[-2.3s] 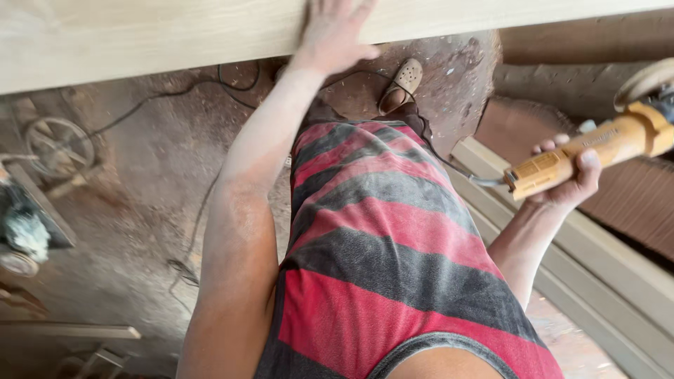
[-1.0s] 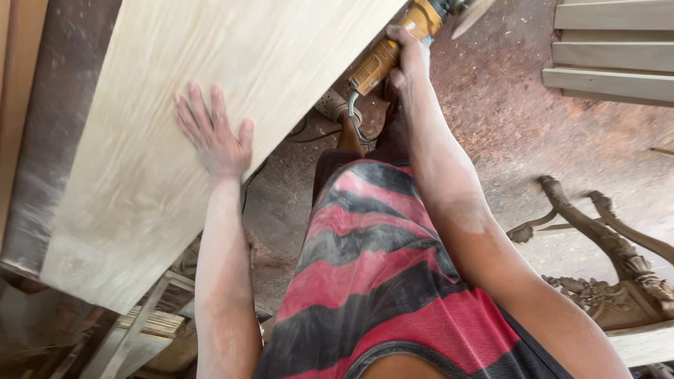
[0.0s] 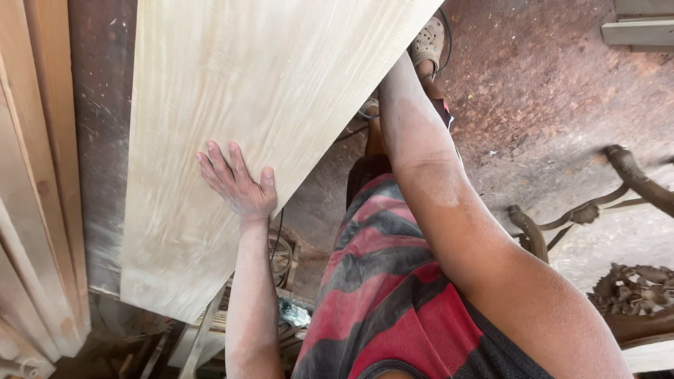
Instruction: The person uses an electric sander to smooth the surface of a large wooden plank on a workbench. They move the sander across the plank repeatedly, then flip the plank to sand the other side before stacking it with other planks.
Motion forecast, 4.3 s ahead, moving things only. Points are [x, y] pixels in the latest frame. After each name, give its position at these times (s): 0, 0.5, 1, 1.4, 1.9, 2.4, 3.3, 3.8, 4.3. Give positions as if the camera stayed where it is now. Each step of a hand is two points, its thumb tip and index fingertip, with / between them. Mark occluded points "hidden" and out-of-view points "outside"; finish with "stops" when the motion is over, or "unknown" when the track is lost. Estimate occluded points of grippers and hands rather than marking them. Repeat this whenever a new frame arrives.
large pale wooden plank: [253, 89] [253, 89] [253, 89] [253, 89] [253, 89] [211, 155] [231, 164] [201, 199] [187, 250]
left hand: [267, 163]/[229, 138] [266, 167]/[228, 143] [266, 163]/[229, 139] [268, 148]/[231, 124] [213, 196]/[186, 192] [204, 266]/[219, 263] [234, 260]/[244, 267] [226, 265]/[221, 285] [198, 295]/[193, 294]
right hand: outside outside outside [438, 67]/[441, 54] [402, 6]/[401, 4] [362, 60]/[368, 37] [357, 91]/[388, 45] [304, 170]/[300, 128] [259, 237]/[223, 219]

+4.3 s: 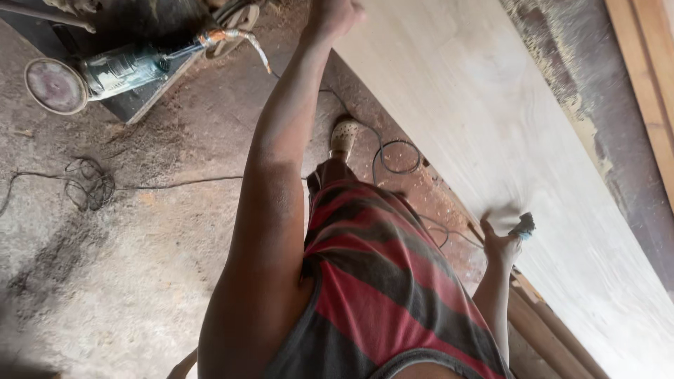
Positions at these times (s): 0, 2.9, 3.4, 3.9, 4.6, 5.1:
large pale wooden plank: [511, 147] [438, 3] hidden hidden [549, 240] [514, 237]
right hand: [483, 223]/[531, 216] [584, 302]/[591, 290] [606, 302]/[605, 292] [643, 328]/[638, 321] [587, 320]/[587, 318] [546, 302]/[535, 293]

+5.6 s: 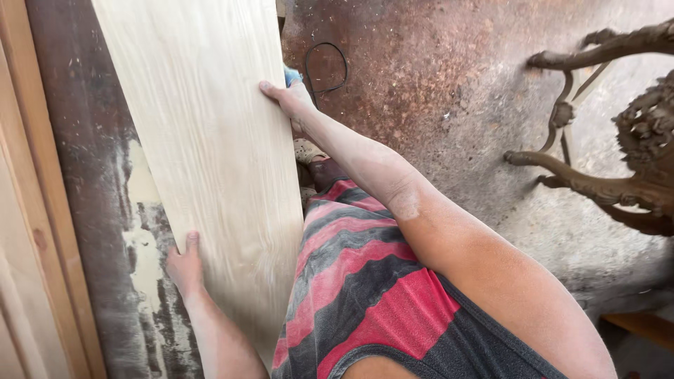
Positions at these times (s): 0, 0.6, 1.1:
large pale wooden plank: [216, 132] [267, 158] [330, 232]
left hand: [192, 229]/[180, 241] [219, 292]/[214, 314] [270, 370]/outside
right hand: [263, 80]/[272, 72] [322, 123]/[319, 123] [392, 191]/[379, 182]

